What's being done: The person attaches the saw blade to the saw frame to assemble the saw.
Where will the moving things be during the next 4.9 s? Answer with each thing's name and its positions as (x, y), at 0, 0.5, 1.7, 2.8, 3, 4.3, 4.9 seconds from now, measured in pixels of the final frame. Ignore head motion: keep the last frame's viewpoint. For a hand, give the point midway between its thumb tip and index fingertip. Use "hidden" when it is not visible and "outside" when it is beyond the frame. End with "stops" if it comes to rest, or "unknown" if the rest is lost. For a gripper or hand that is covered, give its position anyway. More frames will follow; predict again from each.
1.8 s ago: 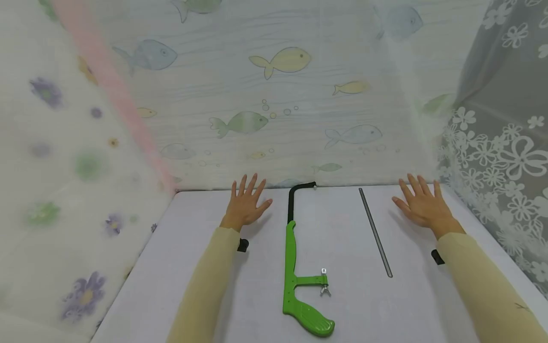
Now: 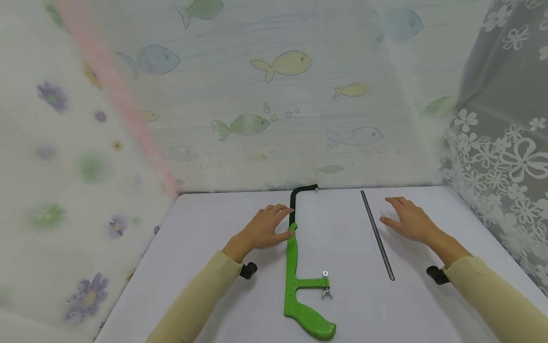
thin metal saw blade: (378, 235) (378, 235) (378, 235) (376, 235) (377, 235) (358, 230) (348, 230)
left hand: (291, 222) (296, 237) (313, 278) (314, 285) stops
right hand: (380, 209) (379, 219) (381, 242) (379, 242) (378, 242) (359, 239) (349, 239)

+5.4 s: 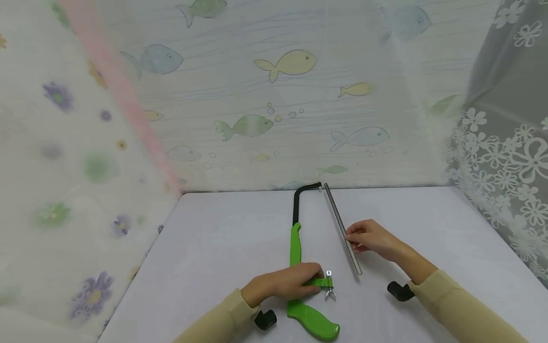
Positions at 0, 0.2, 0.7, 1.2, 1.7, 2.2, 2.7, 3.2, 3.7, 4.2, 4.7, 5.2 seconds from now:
thin metal saw blade: (343, 229) (340, 228) (336, 226) (336, 227) (333, 229) (330, 229) (326, 229) stops
right hand: (342, 237) (340, 236) (336, 235) (334, 237) (333, 241) (328, 242) (325, 242) (322, 242) (322, 242) (330, 250) (334, 285) (334, 298)

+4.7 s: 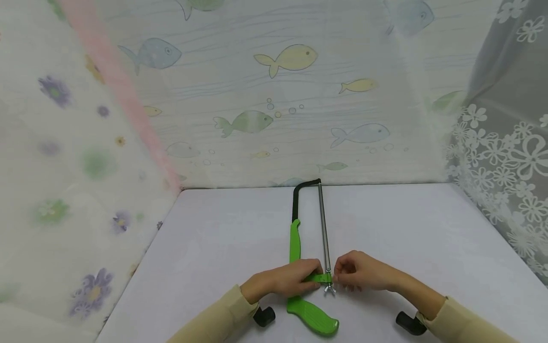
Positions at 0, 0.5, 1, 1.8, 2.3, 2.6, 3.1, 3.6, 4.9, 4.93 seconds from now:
right hand: (333, 281) (333, 294) stops

